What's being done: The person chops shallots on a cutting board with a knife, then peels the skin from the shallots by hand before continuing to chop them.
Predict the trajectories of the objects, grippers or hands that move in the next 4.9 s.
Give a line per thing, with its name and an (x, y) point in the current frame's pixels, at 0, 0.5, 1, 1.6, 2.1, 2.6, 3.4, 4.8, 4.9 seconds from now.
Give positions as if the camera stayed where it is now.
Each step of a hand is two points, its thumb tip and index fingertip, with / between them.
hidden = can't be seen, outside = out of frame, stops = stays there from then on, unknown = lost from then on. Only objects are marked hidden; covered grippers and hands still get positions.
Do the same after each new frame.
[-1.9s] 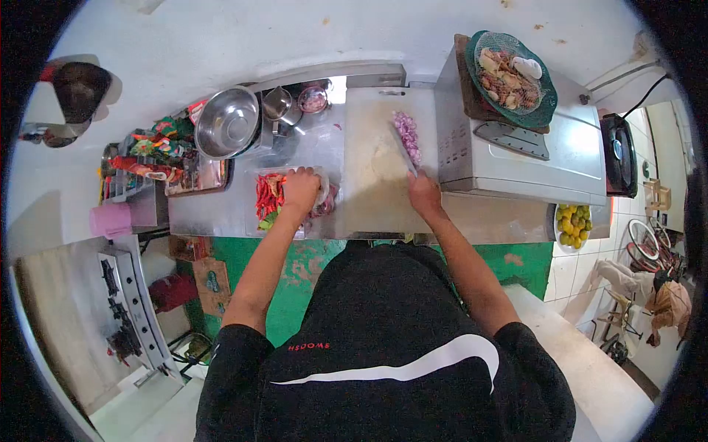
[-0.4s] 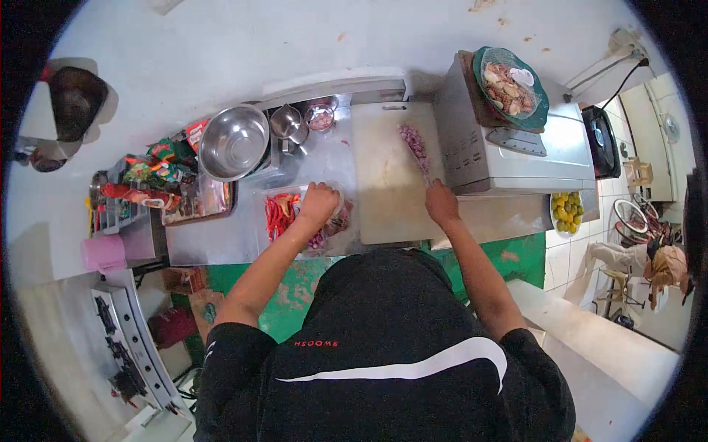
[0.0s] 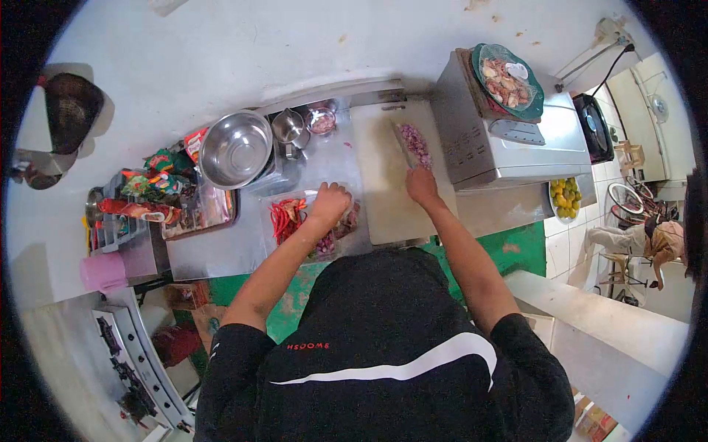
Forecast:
kitchen knife: (404, 149) (406, 156) (422, 167) (422, 181) (424, 179) (425, 178) (407, 198) stops
whole shallot: hidden hidden hidden hidden (341, 172) (388, 190) (390, 195) stops
left hand: (340, 202)/(340, 201) (337, 201)/(335, 199) (339, 200)/(336, 199) (329, 196)/(327, 197) (351, 178)/(350, 170) (391, 197)/(387, 191) (395, 199)/(392, 194) (396, 207)/(392, 198) (395, 206)/(391, 197)
right hand: (406, 171)/(414, 170) (413, 184)/(418, 187) (431, 192)/(438, 192) (433, 205)/(439, 206) (435, 203)/(440, 204) (437, 201)/(442, 203) (424, 221)/(429, 221) stops

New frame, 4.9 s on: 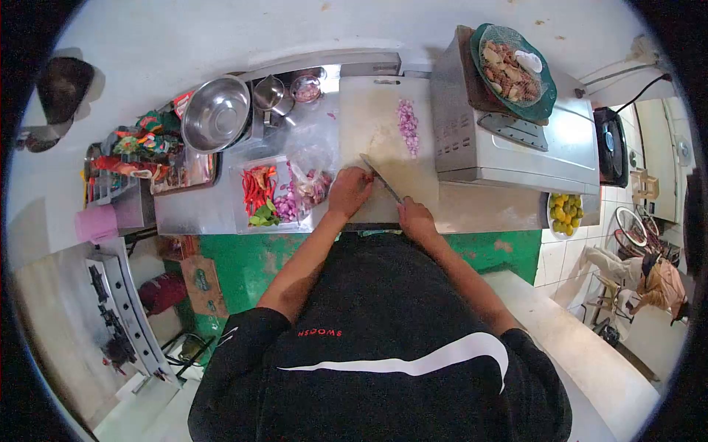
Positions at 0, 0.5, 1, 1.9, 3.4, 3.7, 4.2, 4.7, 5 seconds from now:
kitchen knife: (384, 181) (387, 181) (389, 182) hidden (374, 189) (374, 187) (381, 176) (392, 162) (402, 167)
whole shallot: (367, 177) (370, 179) (370, 178) (363, 173) (350, 177) (352, 179) (347, 181) (366, 178) (365, 179)
left hand: (369, 186)/(366, 176) (371, 191)/(369, 178) (371, 186)/(369, 177) (365, 177)/(365, 171) (356, 186)/(345, 174) (357, 186)/(349, 176) (355, 181)/(348, 181) (372, 177)/(361, 160) (377, 167)/(375, 157)

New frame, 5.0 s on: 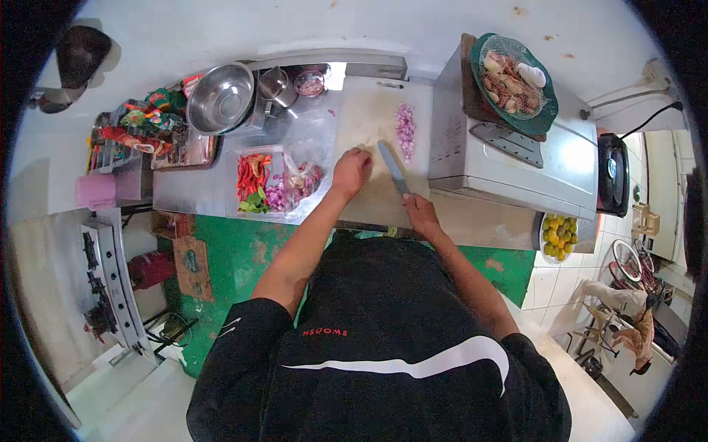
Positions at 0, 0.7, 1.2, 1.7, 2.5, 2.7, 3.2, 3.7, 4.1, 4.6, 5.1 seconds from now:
kitchen knife: (394, 170) (398, 166) (368, 136) (401, 167) (389, 169) (389, 173) (389, 177) (387, 170) stops
whole shallot: (356, 178) (355, 179) (355, 179) (355, 179) (355, 179) (355, 179) (356, 180) (362, 175) (369, 175) (376, 175) (376, 176)
piece of shallot skin: (366, 156) (353, 148) hidden hidden (327, 124) stops
left hand: (369, 167)/(369, 157) (358, 151)/(355, 150) (357, 141)/(349, 140) (365, 143)/(365, 141) (315, 119)/(317, 114) (337, 148)/(339, 139) (360, 187)/(357, 178) (366, 182)/(364, 172) (369, 182)/(369, 173) (376, 181)/(376, 172) (377, 181)/(377, 175)
right hand: (406, 194)/(408, 204) (402, 191)/(405, 196) (371, 162)/(375, 172) (396, 192)/(394, 204) (386, 196)/(386, 208) (389, 201)/(391, 211) (391, 206)/(399, 210) (397, 196)/(403, 204) stops

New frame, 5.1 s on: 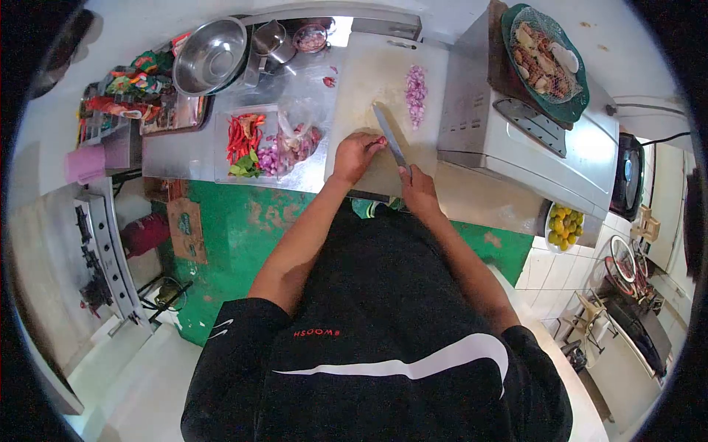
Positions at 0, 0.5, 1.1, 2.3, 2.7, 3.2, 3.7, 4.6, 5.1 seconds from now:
kitchen knife: (391, 137) (390, 139) (394, 135) (417, 172) (402, 156) (401, 129) (402, 106) (409, 88) (406, 75)
whole shallot: (381, 141) (379, 142) (383, 139) (377, 131) (375, 125) (381, 96) (384, 82) (390, 71) (389, 77)
left hand: (382, 147)/(382, 140) (380, 145)/(381, 140) (382, 146)/(383, 139) (378, 135)/(380, 129) (376, 127)/(378, 120) (371, 98)/(380, 93) (374, 82)/(389, 76) (380, 72)/(395, 60) (379, 78)/(393, 64)
right hand: (400, 170)/(408, 176) (399, 173)/(406, 179) (401, 167)/(407, 174) (424, 191)/(433, 199) (417, 187)/(424, 197) (412, 170)/(409, 183) (414, 162)/(406, 169) (410, 154)/(410, 159) (412, 143)/(404, 145)

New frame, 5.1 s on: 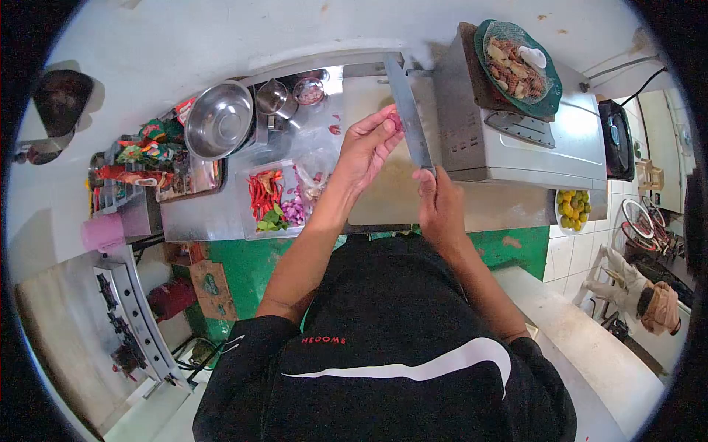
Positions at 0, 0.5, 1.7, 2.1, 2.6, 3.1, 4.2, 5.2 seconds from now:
whole shallot: (395, 120) (399, 119) (389, 107) (386, 107) (393, 105) (392, 107) (388, 113) (375, 104)
left hand: (388, 123)/(395, 108) (393, 118)/(399, 105) (390, 104)/(391, 94) (387, 105)/(392, 97) (391, 106)/(391, 93) (392, 107)/(387, 91) (389, 112)/(391, 101) (369, 108)/(373, 97)
right hand: (427, 173)/(420, 176) (430, 172)/(422, 179) (423, 184)/(425, 184) (424, 180)/(416, 193) (421, 185)/(429, 177) (419, 185)/(425, 181) (414, 186)/(417, 185) (424, 182)/(425, 185)

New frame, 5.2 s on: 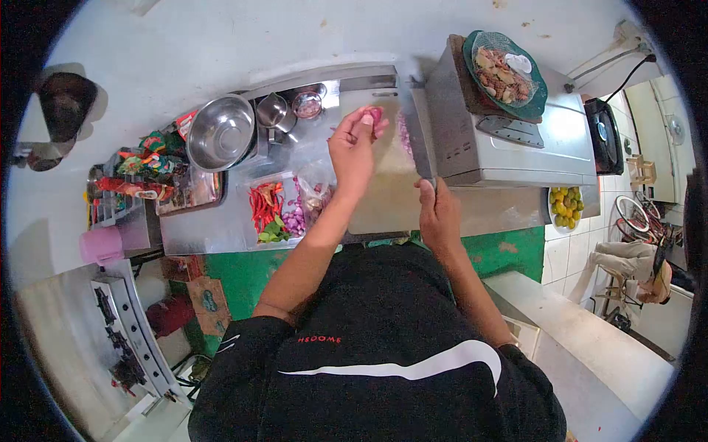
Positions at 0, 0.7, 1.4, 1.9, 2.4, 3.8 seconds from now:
kitchen knife: (414, 127) (384, 156) (380, 151) (376, 146) stops
whole shallot: (374, 114) (358, 146) (376, 144) (386, 150) (395, 152) (379, 171)
left hand: (369, 117)/(371, 107) (355, 146)/(355, 140) (368, 145)/(374, 140) (384, 149)/(386, 146) (390, 151)/(391, 147) (372, 169)/(372, 165)
right hand: (422, 184)/(423, 189) (395, 179)/(407, 174) (376, 151)/(378, 138) (392, 155)/(390, 143) (396, 157)/(396, 151) (383, 163)/(375, 165)

